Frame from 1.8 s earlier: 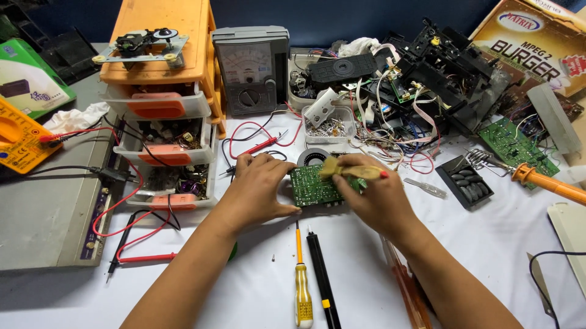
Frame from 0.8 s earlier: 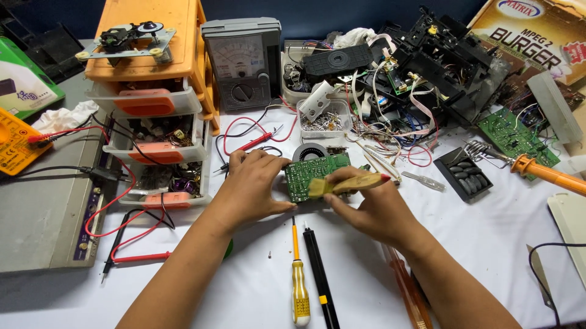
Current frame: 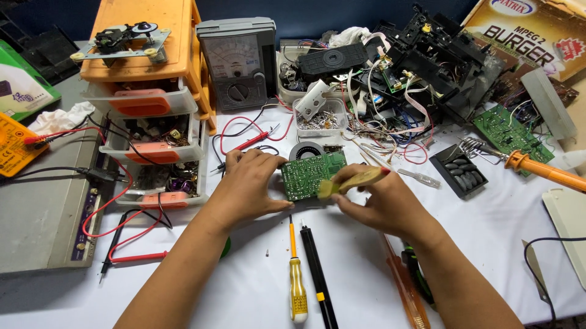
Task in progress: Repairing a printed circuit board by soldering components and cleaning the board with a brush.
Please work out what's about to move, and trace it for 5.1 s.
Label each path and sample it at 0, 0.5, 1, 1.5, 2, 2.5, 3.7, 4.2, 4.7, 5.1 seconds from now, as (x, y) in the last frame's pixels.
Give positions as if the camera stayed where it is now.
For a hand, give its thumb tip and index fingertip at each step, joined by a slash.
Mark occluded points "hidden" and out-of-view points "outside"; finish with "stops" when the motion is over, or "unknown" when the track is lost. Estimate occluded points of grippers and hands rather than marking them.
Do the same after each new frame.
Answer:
wooden-handled paintbrush: (352, 182) (382, 158) (387, 163) (378, 156) (400, 148) (397, 148) stops
right hand: (336, 198)/(337, 191) (369, 168)/(372, 161) (356, 182)/(361, 164) (355, 166)/(361, 156) (366, 152)/(376, 141) (367, 154)/(375, 144) (370, 155)/(379, 143) (367, 156)/(376, 142) (365, 161)/(378, 158) (367, 158)/(376, 144)

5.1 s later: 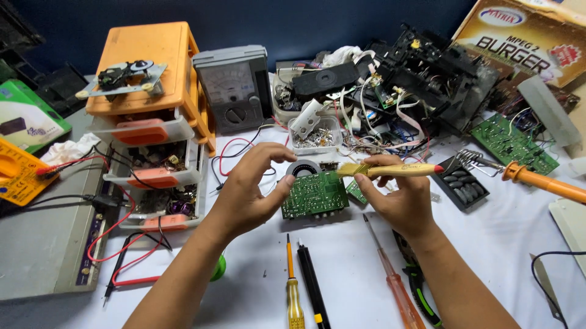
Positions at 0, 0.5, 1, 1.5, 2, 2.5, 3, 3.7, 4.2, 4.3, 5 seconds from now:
wooden-handled paintbrush: (387, 170) (379, 177) (370, 173) (360, 183) (340, 199) (346, 186) (365, 167) (415, 163) (403, 247) stops
left hand: (292, 176)/(295, 157) (293, 217)/(290, 160) (293, 232)/(289, 175) (292, 223)/(292, 178) (293, 223)/(292, 178) (291, 223)/(292, 178) (290, 223)/(291, 178) (292, 225)/(294, 180) (297, 215)/(297, 173) (295, 206)/(294, 173) (291, 201)/(290, 174)
right hand: (359, 176)/(367, 163) (351, 184)/(357, 166) (350, 181)/(352, 169) (333, 192)/(340, 184) (319, 208)/(317, 191) (326, 194)/(328, 189) (350, 176)/(352, 171) (399, 193)/(398, 164) (401, 235)/(400, 207) (394, 173)/(401, 181) (363, 123)/(362, 116)

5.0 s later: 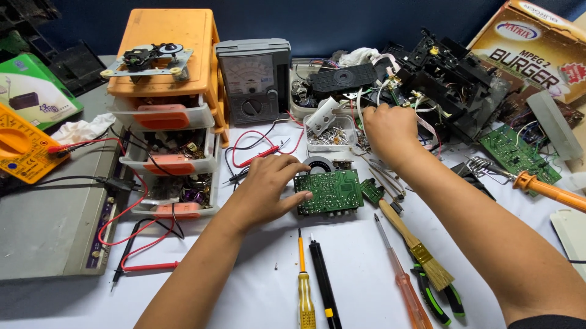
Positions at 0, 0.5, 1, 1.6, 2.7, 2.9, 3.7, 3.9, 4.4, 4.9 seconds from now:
small black cooling fan: hidden hidden hidden (383, 109) (359, 114) (358, 112) (340, 128) (342, 128) (342, 129) (344, 121)
left hand: (308, 196)/(309, 170) (308, 195)/(308, 173) (305, 196)/(306, 174) (309, 205)/(311, 171) (304, 191)/(307, 167) (303, 190)/(307, 167) stops
right hand: (378, 125)/(377, 118) (389, 125)/(382, 115) (399, 125)/(380, 109) (392, 128)/(374, 104) (352, 135)/(361, 96) (354, 132)/(361, 93) (334, 140)/(341, 112) (336, 140)/(342, 112) (336, 141)/(342, 114) (338, 134)/(347, 105)

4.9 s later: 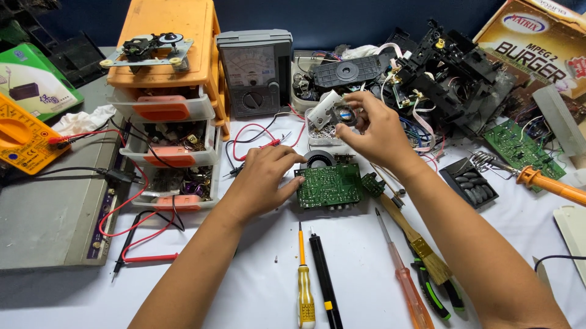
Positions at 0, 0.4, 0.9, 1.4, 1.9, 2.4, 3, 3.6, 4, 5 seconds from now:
small black cooling fan: (345, 114) (334, 127) (332, 134) (337, 129) (345, 124) (337, 120) (328, 129) (324, 132) stops
left hand: (301, 179)/(304, 161) (300, 179)/(303, 161) (299, 178)/(302, 158) (298, 175)/(302, 155) (304, 142)/(309, 118) (324, 126)/(326, 121) (311, 133)/(317, 126) (308, 143)/(314, 132) stops
right hand: (339, 127)/(348, 98) (335, 107)/(333, 115) (338, 114)/(332, 120) (346, 109)/(338, 112) (354, 108)/(346, 108) (349, 101)/(340, 106) (345, 130)/(337, 119) (341, 132)/(334, 122) (339, 134)/(331, 124) (344, 125)/(334, 116)

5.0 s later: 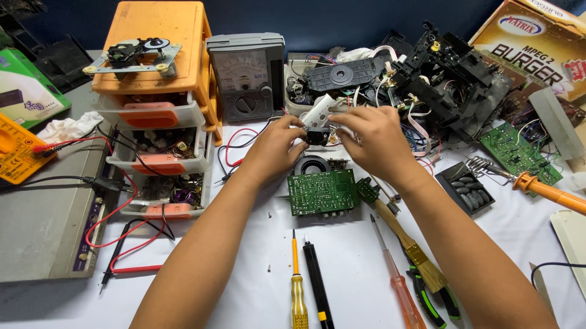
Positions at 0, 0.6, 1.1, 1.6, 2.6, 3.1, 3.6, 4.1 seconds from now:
right hand: (338, 131)/(328, 122) (339, 132)/(336, 120) (403, 180)/(394, 156) (401, 187)/(398, 172) (398, 187)/(395, 168) (398, 186)/(396, 162) (392, 187)/(391, 173) (399, 185)/(397, 166)

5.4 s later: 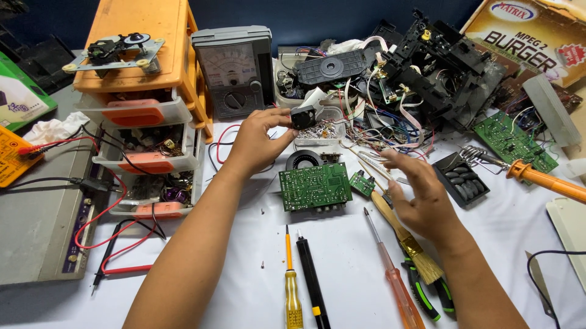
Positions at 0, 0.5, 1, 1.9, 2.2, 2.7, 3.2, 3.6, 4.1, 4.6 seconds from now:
right hand: (392, 181)/(385, 153) (380, 175)/(374, 154) (319, 137)/(310, 115) (333, 125)/(316, 114) (324, 135)/(303, 128) (330, 129)/(313, 120) (330, 126)/(315, 121) (326, 128)/(312, 120) (377, 86)/(359, 66) (383, 205)/(388, 181)

